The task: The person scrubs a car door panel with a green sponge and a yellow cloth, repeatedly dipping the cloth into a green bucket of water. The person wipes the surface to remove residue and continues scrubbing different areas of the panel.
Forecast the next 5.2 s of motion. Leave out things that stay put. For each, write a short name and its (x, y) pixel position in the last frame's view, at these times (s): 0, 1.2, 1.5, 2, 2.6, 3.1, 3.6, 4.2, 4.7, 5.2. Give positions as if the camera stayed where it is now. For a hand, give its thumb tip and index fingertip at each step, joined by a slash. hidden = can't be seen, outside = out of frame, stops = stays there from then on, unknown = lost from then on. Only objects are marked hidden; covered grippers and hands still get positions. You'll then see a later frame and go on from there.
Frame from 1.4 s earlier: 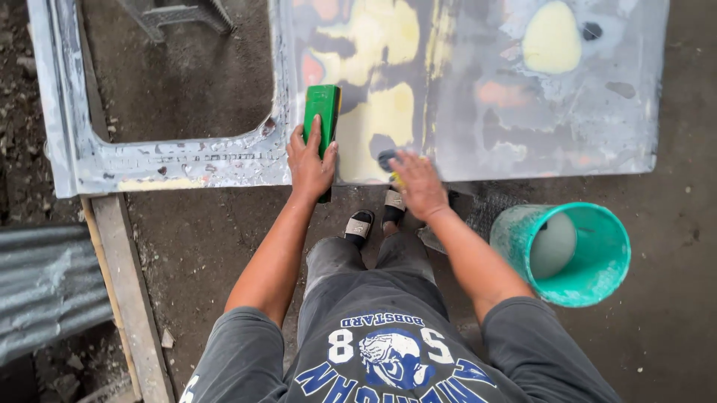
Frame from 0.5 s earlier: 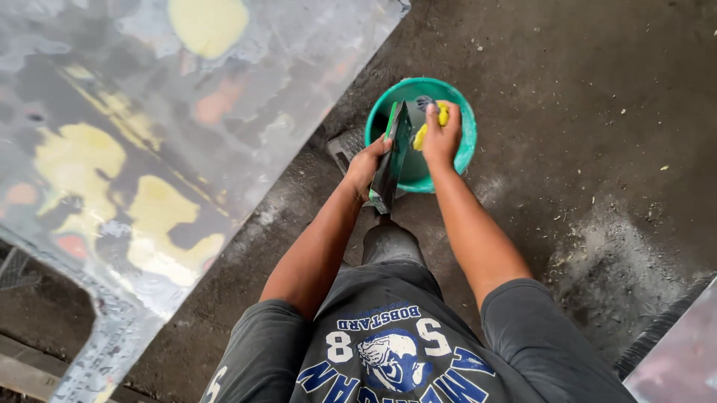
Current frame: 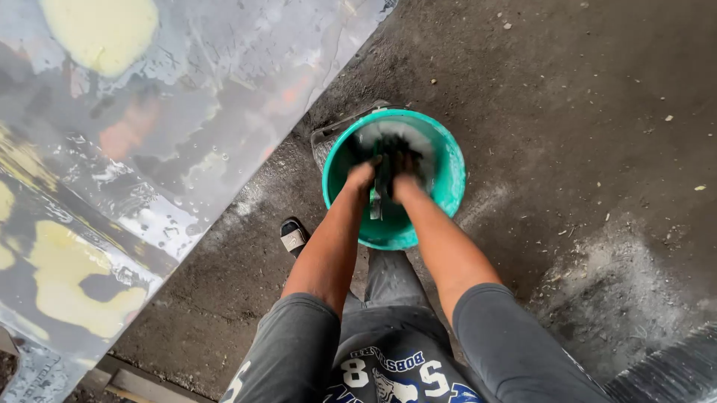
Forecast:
green sanding block: (380, 179) (27, 255) outside outside outside outside outside outside outside outside
yellow and grey cloth: (403, 160) outside outside outside outside outside stops
left hand: (379, 158)/(381, 164) (24, 260)/outside (19, 281)/outside (40, 266)/outside (33, 273)/outside (40, 262)/outside (23, 255)/outside (28, 256)/outside stops
right hand: (391, 168)/(392, 152) (21, 224)/(33, 198) (60, 215)/(39, 176) (21, 186)/outside (32, 195)/outside (140, 306)/(101, 289) (140, 308)/(102, 286) (93, 276)/(43, 243) outside (93, 276)/(44, 235)

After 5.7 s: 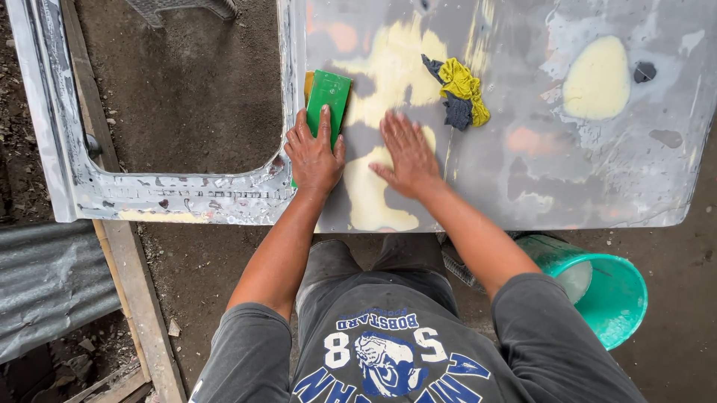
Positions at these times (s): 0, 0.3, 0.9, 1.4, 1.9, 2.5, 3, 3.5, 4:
green sanding block: (325, 115) (324, 115) (323, 117) (323, 117) (323, 116) (323, 117) (285, 98) (283, 98) (283, 105)
left hand: (340, 141)/(325, 107) (339, 141)/(325, 108) (340, 142)/(324, 108) (340, 141)/(325, 108) (339, 140)/(324, 107) (339, 142)/(324, 109) (311, 122)/(279, 90) (308, 120)/(276, 89) (308, 127)/(277, 96)
right hand: (372, 164)/(385, 119) (380, 123)/(402, 76) (370, 222)/(375, 179) (357, 148)/(362, 102) (346, 191)/(349, 150) (362, 218)/(345, 188) (335, 133)/(339, 81) (343, 256)/(328, 212) (350, 151)/(344, 103)

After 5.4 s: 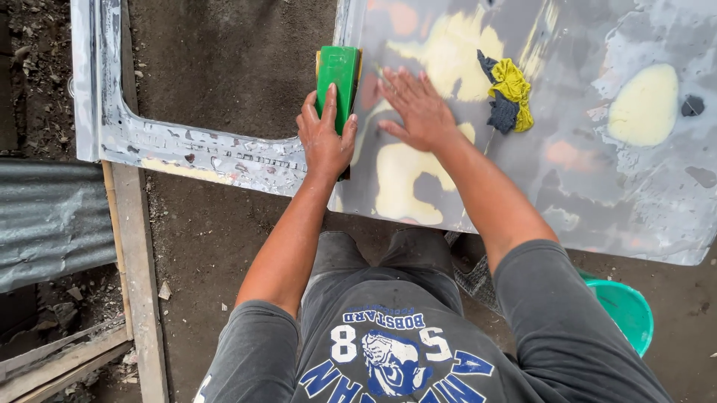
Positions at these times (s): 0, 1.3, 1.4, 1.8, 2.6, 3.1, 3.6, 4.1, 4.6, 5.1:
green sanding block: (336, 96) (390, 86) (401, 56) (386, 165) (398, 93) (383, 163) (386, 150) (402, 75) (404, 75) (385, 162)
yellow and grey cloth: (507, 94) (456, 103) (464, 102) (467, 102) stops
left hand: (353, 120)/(332, 85) (405, 114)/(396, 74) (417, 84)/(407, 44) (397, 190)/(398, 156) (413, 120)/(407, 80) (392, 192)/(391, 155) (398, 179)/(395, 140) (414, 108)/(410, 67) (416, 104)/(411, 63) (394, 190)/(394, 153)
right hand: (380, 130)/(377, 83) (443, 115)/(445, 99) (453, 108)/(458, 88) stops

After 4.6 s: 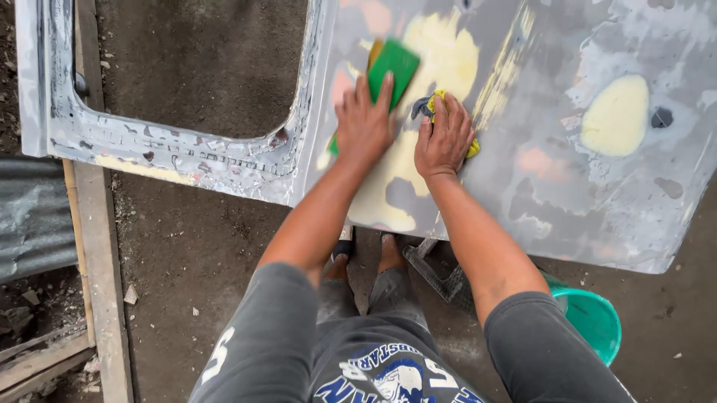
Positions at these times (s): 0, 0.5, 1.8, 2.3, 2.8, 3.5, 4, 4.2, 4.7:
green sanding block: (381, 87) (361, 176) (356, 180) (358, 175) (377, 92) (376, 96) (382, 75) (375, 105) (383, 75)
left hand: (393, 117)/(388, 75) (370, 205)/(370, 168) (369, 207)/(367, 171) (371, 202)/(365, 165) (391, 124)/(385, 81) (388, 128)/(381, 82) (396, 103)/(388, 60) (388, 137)/(382, 92) (397, 108)/(390, 65)

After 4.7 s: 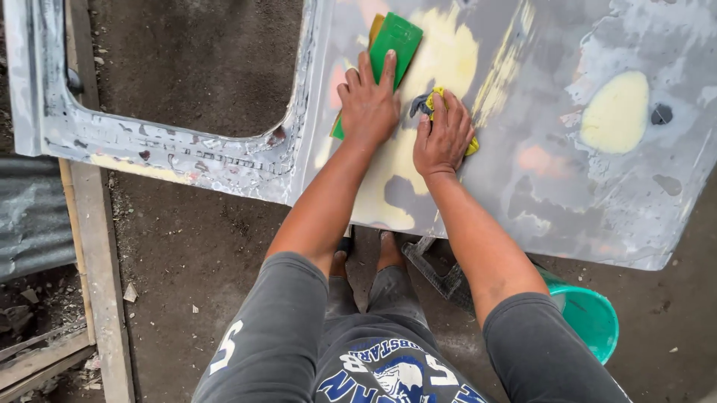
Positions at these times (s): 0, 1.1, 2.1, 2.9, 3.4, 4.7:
green sanding block: (382, 66) (363, 168) (377, 91) (355, 176) (364, 87) (372, 88)
left hand: (395, 99)/(388, 55) (372, 197)/(371, 159) (390, 122)/(386, 77) (365, 202)/(362, 166) (374, 119)/(369, 76) (381, 120)/(383, 77)

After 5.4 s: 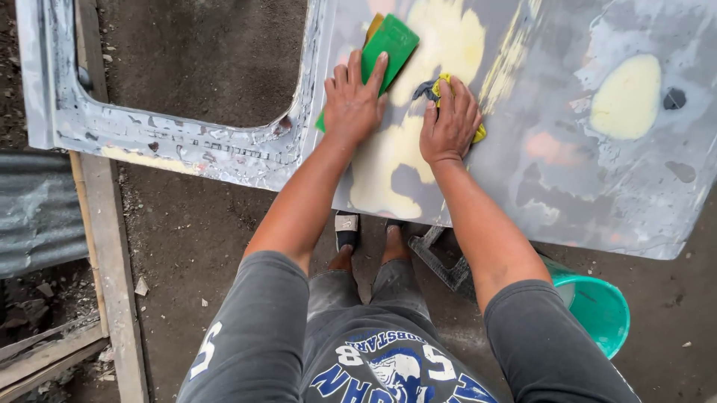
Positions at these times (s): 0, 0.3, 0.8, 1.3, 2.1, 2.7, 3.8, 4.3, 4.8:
green sanding block: (375, 66) (348, 189) (369, 123) (387, 68) (381, 119) (384, 91) (376, 82) (352, 185) (365, 156)
left hand: (383, 104)/(383, 59) (358, 212)/(361, 176) (373, 156)/(378, 113) (396, 104)/(396, 59) (387, 149)/(390, 107) (390, 125)/(392, 79) (380, 119)/(384, 76) (359, 212)/(365, 177) (373, 185)/(375, 148)

